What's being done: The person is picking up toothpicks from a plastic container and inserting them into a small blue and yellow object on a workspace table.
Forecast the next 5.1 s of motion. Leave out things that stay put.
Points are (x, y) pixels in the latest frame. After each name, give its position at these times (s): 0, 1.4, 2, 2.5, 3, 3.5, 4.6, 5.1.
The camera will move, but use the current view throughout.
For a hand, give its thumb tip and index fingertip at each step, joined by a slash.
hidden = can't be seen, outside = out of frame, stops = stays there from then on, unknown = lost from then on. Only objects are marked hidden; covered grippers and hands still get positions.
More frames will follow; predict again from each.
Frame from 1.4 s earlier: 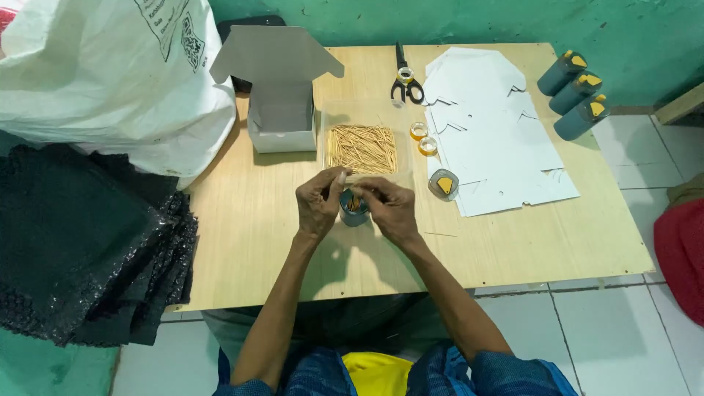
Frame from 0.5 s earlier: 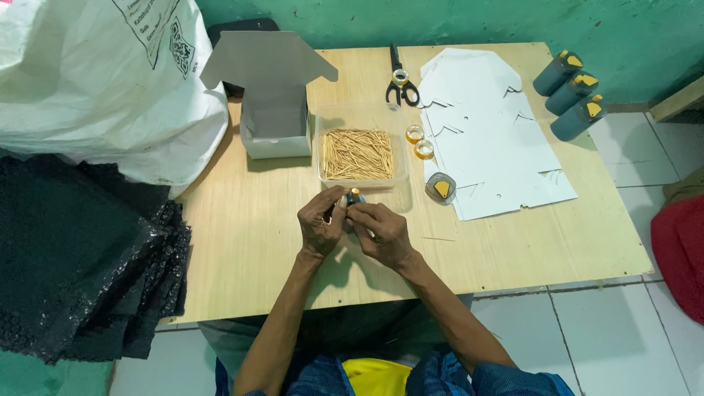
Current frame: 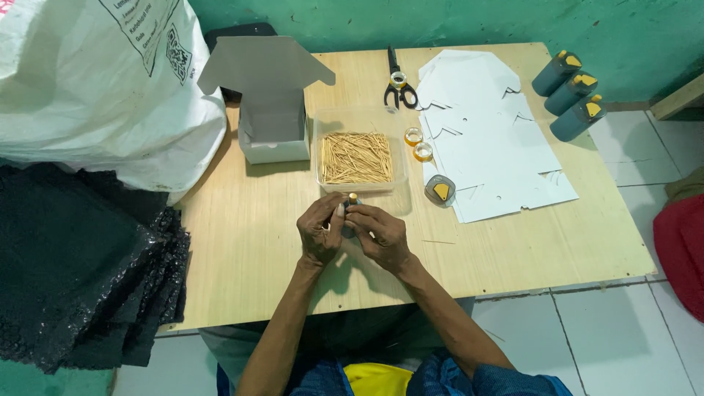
small bunch of toothpicks: hidden hidden hidden (370, 137) (367, 137) (364, 135) (353, 136) (352, 135)
left hand: (340, 204)/(348, 197) (337, 174)/(348, 146) (342, 159)/(347, 140) (370, 153)/(367, 145) (367, 143)/(366, 141) (356, 136)/(355, 135) (354, 138)/(353, 136) (354, 143)/(352, 140)
right hand: (349, 216)/(342, 216) (363, 154)/(361, 160) (368, 149)/(366, 147) (365, 132)/(367, 133) (362, 133)/(364, 135) (364, 135)/(363, 133) (370, 147)/(365, 145) (366, 158)/(362, 154)

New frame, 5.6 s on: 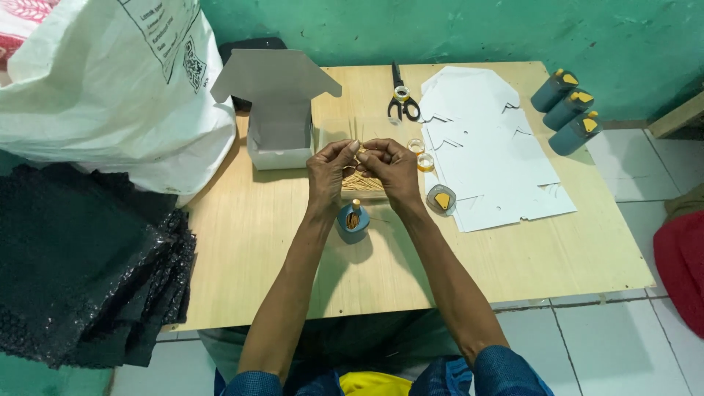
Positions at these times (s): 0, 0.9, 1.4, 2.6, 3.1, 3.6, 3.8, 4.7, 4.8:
small bunch of toothpicks: (356, 141) (355, 142) (364, 156) hidden hidden hidden hidden hidden hidden
left hand: (361, 142)/(357, 140) (357, 149)/(357, 146) (367, 164)/(365, 157) (352, 182)/(360, 188) (345, 181)/(354, 189) (349, 178)/(360, 184) (335, 167)/(347, 169) (348, 153)/(354, 146) (354, 154)/(356, 146)
right hand: (359, 154)/(365, 144) (372, 159)/(373, 147) (366, 146)/(367, 140) (355, 220)/(351, 213) (351, 231)/(345, 213) (359, 226)/(355, 211) (379, 192)/(377, 187) (370, 150)/(367, 148) (373, 148)/(369, 146)

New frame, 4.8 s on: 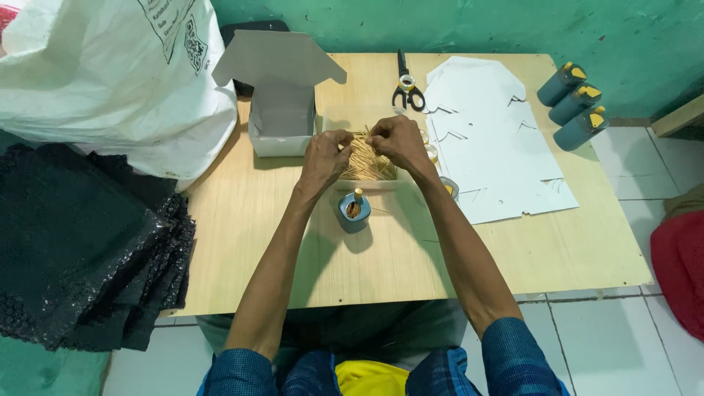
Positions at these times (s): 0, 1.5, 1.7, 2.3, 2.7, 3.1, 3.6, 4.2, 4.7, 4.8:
left hand: (353, 146)/(354, 138) (366, 146)/(362, 140) (366, 148)/(364, 140) (369, 146)/(366, 140) (369, 145)/(364, 142) (372, 151)/(367, 145) (365, 140)/(359, 136) (371, 143)/(368, 139) (368, 146)/(367, 142) (374, 149)/(373, 141)
right hand: (372, 141)/(368, 139) (371, 132)/(371, 124) (363, 131)/(364, 125) (372, 129)/(373, 126) (374, 129)/(373, 126) (368, 132)/(368, 127) (367, 157)/(364, 149) (368, 133)/(370, 132) stops

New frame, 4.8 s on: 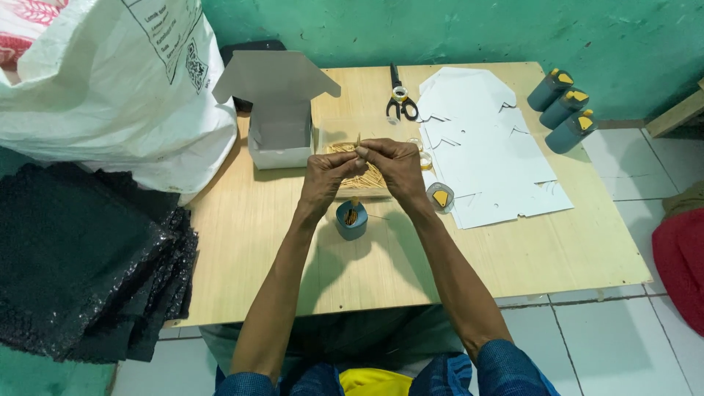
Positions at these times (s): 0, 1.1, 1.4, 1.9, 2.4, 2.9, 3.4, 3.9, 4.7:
left hand: (367, 158)/(365, 150) (349, 194)/(358, 193) (347, 195)/(356, 197) (354, 194)/(355, 194) (337, 176)/(342, 175) (346, 176)/(353, 170) (346, 165)/(354, 161) (347, 162)/(352, 158) (362, 162)/(363, 157)
right hand: (357, 147)/(358, 142) (353, 215)/(346, 211) (349, 220)/(344, 217) (342, 233)/(342, 224) (374, 187)/(372, 183) (369, 173)/(369, 168) (366, 151)/(365, 150) (375, 168)/(378, 164) (369, 145)/(369, 143)

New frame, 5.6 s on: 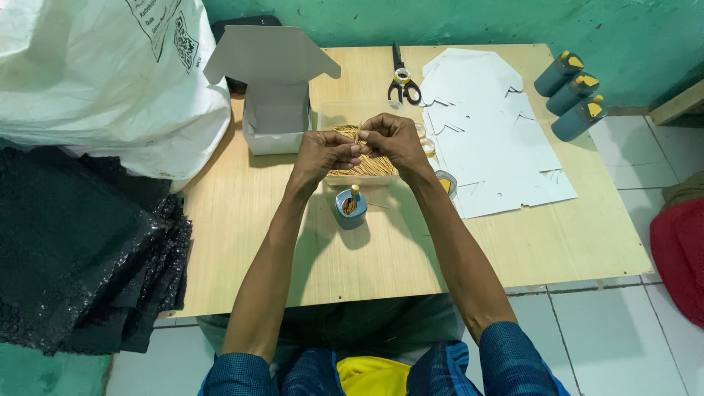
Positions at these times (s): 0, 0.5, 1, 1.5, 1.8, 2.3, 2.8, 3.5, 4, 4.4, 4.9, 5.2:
small bunch of toothpicks: (357, 141) (357, 140) (354, 141) (348, 136) (351, 130) (360, 131) (360, 141) (348, 200) hidden hidden hidden hidden
left hand: (360, 147)/(356, 142) (359, 148)/(356, 143) (355, 142)/(352, 138) (349, 138)/(345, 134) (354, 137)/(351, 134) (360, 140)/(357, 135) (363, 151)/(363, 143) (347, 172)/(354, 166) (355, 187)/(362, 178) stops
right hand: (359, 133)/(362, 129) (359, 135)/(360, 131) (364, 135)/(361, 137) (365, 145)/(359, 145) (368, 131)/(368, 127) (363, 128)/(365, 124) (357, 131)/(358, 123) (348, 196)/(341, 194) (356, 202)/(348, 199) (360, 207)/(352, 203) (361, 221)/(352, 197) (362, 219)/(354, 206)

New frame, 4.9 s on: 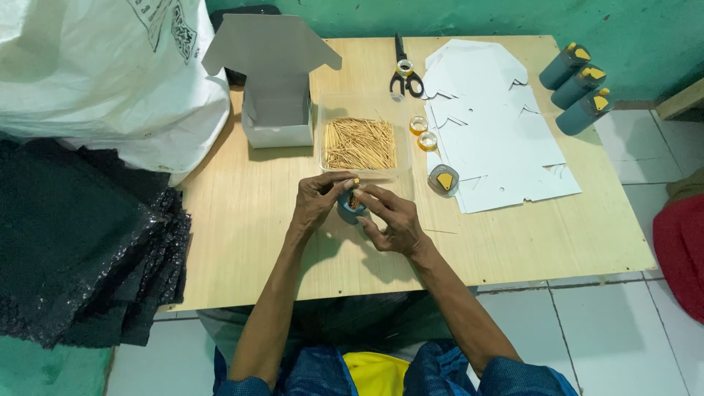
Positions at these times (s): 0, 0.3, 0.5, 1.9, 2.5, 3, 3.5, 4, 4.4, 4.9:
left hand: (353, 182)/(357, 174) (354, 179)/(358, 173) (356, 179)/(360, 174) (337, 147)/(348, 141) (366, 142)/(363, 137) (373, 134)/(369, 132) (372, 131)/(369, 127) (374, 138)/(373, 134) (370, 133)/(372, 129) (370, 139)/(369, 130)
right hand: (358, 216)/(350, 192) (360, 213)/(351, 200) (358, 215)/(349, 196) (369, 151)/(365, 150) (370, 131)/(372, 127) (370, 122)/(373, 120) (366, 125)/(368, 122) (373, 117)/(376, 102) (368, 126)/(370, 113) (367, 126)/(368, 113)

